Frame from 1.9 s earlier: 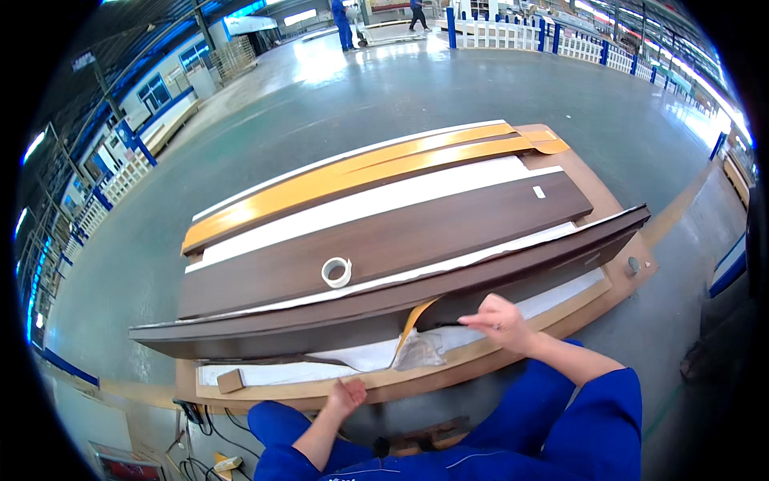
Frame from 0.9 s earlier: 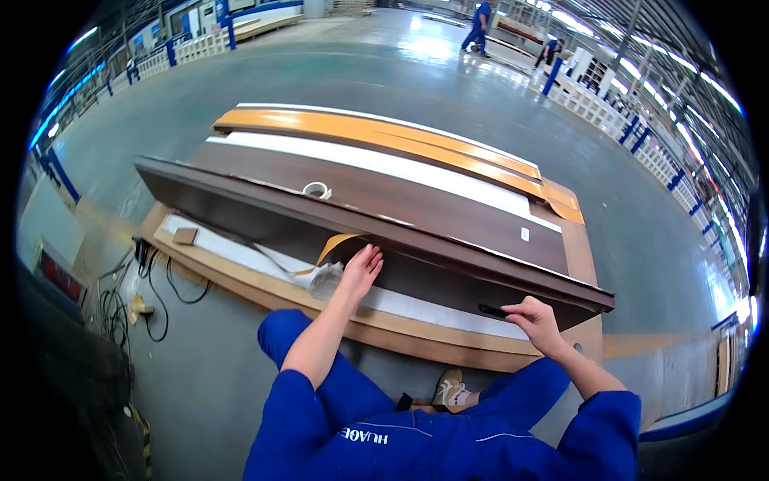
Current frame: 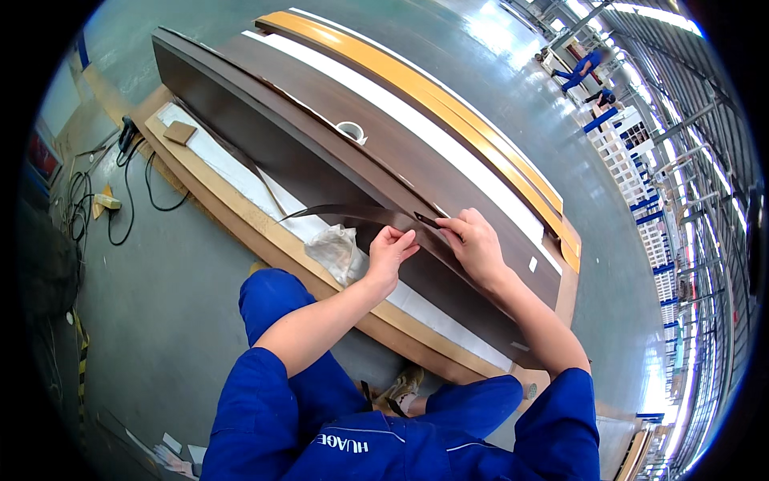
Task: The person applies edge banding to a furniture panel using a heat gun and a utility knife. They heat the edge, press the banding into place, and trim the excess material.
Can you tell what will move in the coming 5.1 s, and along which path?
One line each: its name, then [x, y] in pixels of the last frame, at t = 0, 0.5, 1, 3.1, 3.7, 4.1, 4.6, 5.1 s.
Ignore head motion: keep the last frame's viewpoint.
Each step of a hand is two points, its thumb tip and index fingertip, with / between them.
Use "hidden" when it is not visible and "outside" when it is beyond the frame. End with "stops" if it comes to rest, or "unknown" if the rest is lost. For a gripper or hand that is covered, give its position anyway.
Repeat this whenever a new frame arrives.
black utility knife blade: [428, 221] [422, 220] [422, 222] [483, 270] [504, 290] [517, 305] [530, 317] [529, 317]
brown edge banding strip with yellow backing: [354, 212] [358, 209] [366, 210] [381, 215] [392, 218] stops
left hand: [411, 231]/[405, 236] [411, 230]/[405, 236] [411, 230]/[405, 235] [402, 229]/[395, 234] [398, 228]/[391, 232] [393, 226]/[387, 230] stops
right hand: [445, 232]/[443, 224] [441, 227]/[437, 220] [435, 225]/[430, 220] [494, 271]/[492, 272] [514, 291]/[512, 291] [527, 307]/[527, 307] [538, 317]/[538, 318] [540, 321]/[539, 320]

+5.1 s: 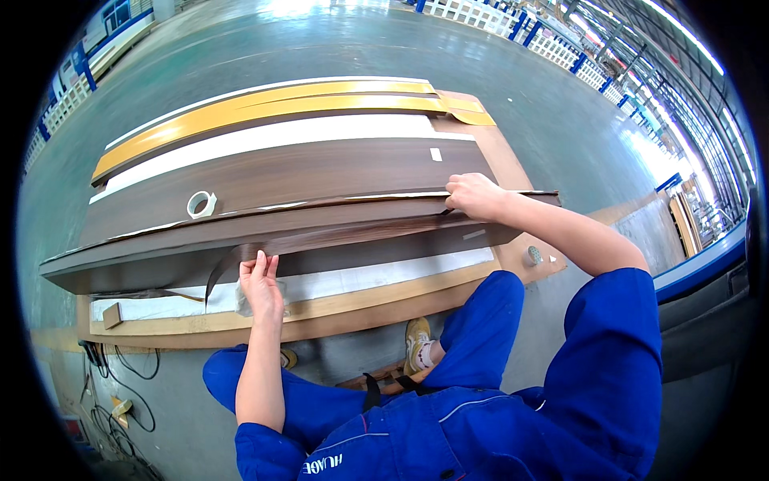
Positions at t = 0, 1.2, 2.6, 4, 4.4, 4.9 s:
black utility knife blade: [447, 212] [506, 196] [441, 211] [462, 210] [468, 210] [494, 207]
brown edge banding strip with yellow backing: [246, 251] [308, 297] [330, 270] [338, 269] stops
left hand: [258, 252]/[257, 258] [305, 329]/[317, 282] [446, 221]/[444, 219] stops
right hand: [459, 206]/[459, 206] [523, 200]/[520, 194] [458, 208]/[453, 205] [473, 206]/[471, 206] [478, 209]/[476, 206] [501, 204]/[502, 204]

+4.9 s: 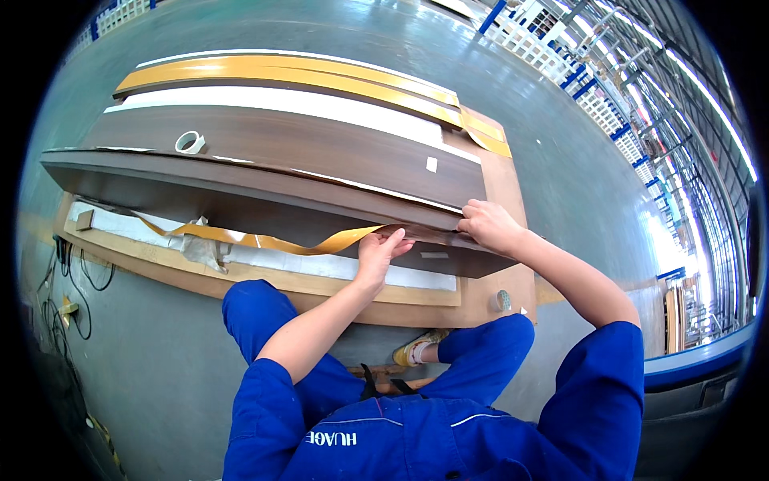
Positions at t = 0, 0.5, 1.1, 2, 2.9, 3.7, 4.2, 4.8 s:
black utility knife blade: [460, 232] [486, 238] [504, 244] [522, 235] [500, 241] [494, 245] [494, 246] [504, 247]
brown edge banding strip with yellow backing: [276, 244] [284, 250] [288, 251] [344, 265] [356, 273] [365, 265] [371, 263] [377, 263]
left hand: [401, 229]/[403, 231] [399, 230]/[401, 230] [395, 231]/[398, 230] [435, 300]/[430, 279] [483, 251]/[479, 250] stops
right hand: [469, 231]/[471, 231] [496, 239]/[497, 238] [517, 245]/[517, 243] [537, 245]/[535, 241] [515, 246]/[513, 243] [502, 247]/[504, 245] [501, 247]/[502, 246] [513, 250]/[511, 249]

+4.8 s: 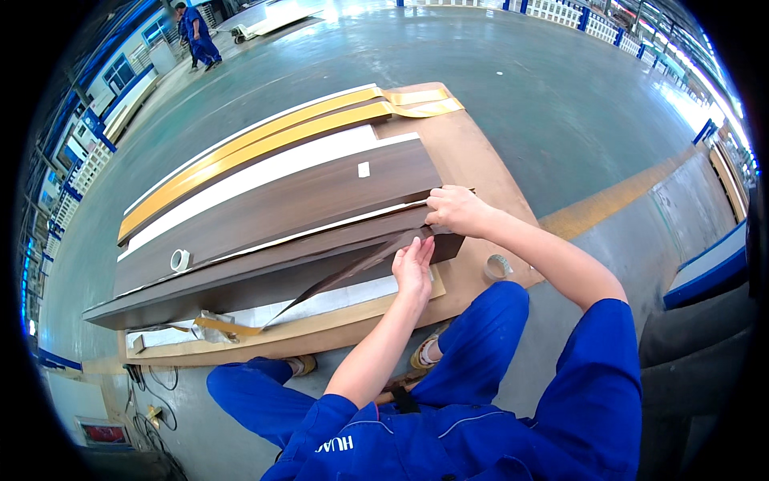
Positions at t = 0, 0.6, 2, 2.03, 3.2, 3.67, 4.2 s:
black utility knife blade: [427, 225] [451, 217] hidden hidden [498, 255] stops
brown edge banding strip with yellow backing: [296, 302] [298, 298] outside outside [165, 449] stops
right hand: [440, 222]/[438, 223] [463, 214]/[464, 214] [499, 258]/[500, 259] [500, 259]/[500, 259] [501, 253]/[503, 251] stops

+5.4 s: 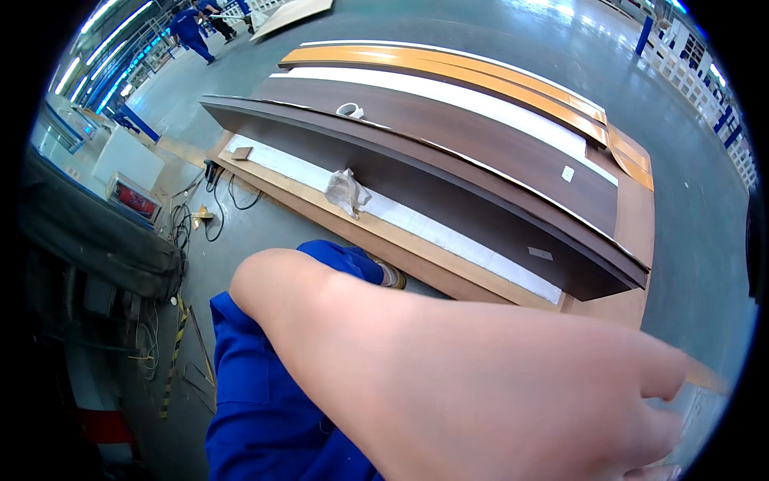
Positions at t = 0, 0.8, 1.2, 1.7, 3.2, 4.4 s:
black utility knife blade: hidden [657, 345] [535, 235] [438, 161] [423, 158] [393, 149]
left hand: [555, 459]/[565, 476] [402, 145]/[406, 141] [406, 147]/[413, 142] [414, 143]/[416, 141] [394, 139]/[397, 133] [361, 99]/[367, 96]
right hand: [601, 327]/[604, 327] [656, 348]/[651, 348] [526, 249]/[528, 247] [437, 167]/[444, 168] [421, 160]/[427, 159] [392, 151]/[398, 150]

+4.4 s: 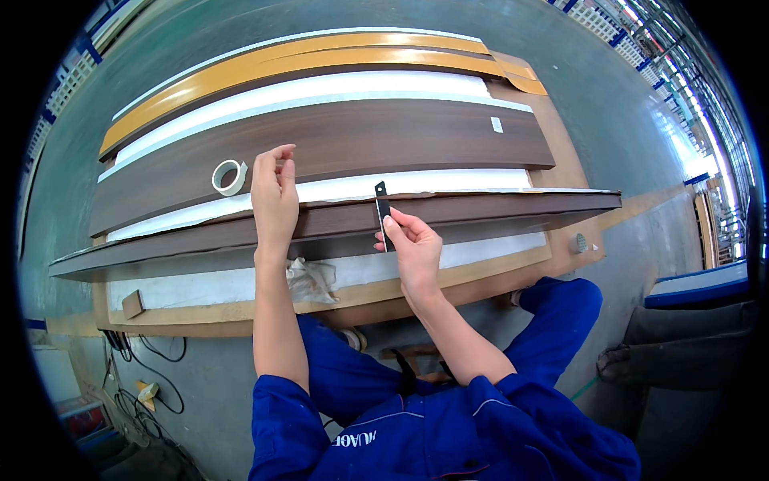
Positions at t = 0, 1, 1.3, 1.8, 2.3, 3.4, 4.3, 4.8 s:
black utility knife blade: [383, 213] [352, 215] [338, 219] [310, 224] [283, 229] [227, 234] [195, 239] [265, 268]
left hand: [293, 160]/[296, 150] [261, 162]/[267, 152] [242, 174]/[249, 163] [218, 188]/[224, 176] [186, 212]/[188, 196] [156, 243]/[156, 228] [149, 254]/[147, 241] [215, 226]/[200, 208]
right hand: [389, 219]/[386, 209] [356, 221]/[353, 211] [341, 222]/[339, 213] unknown

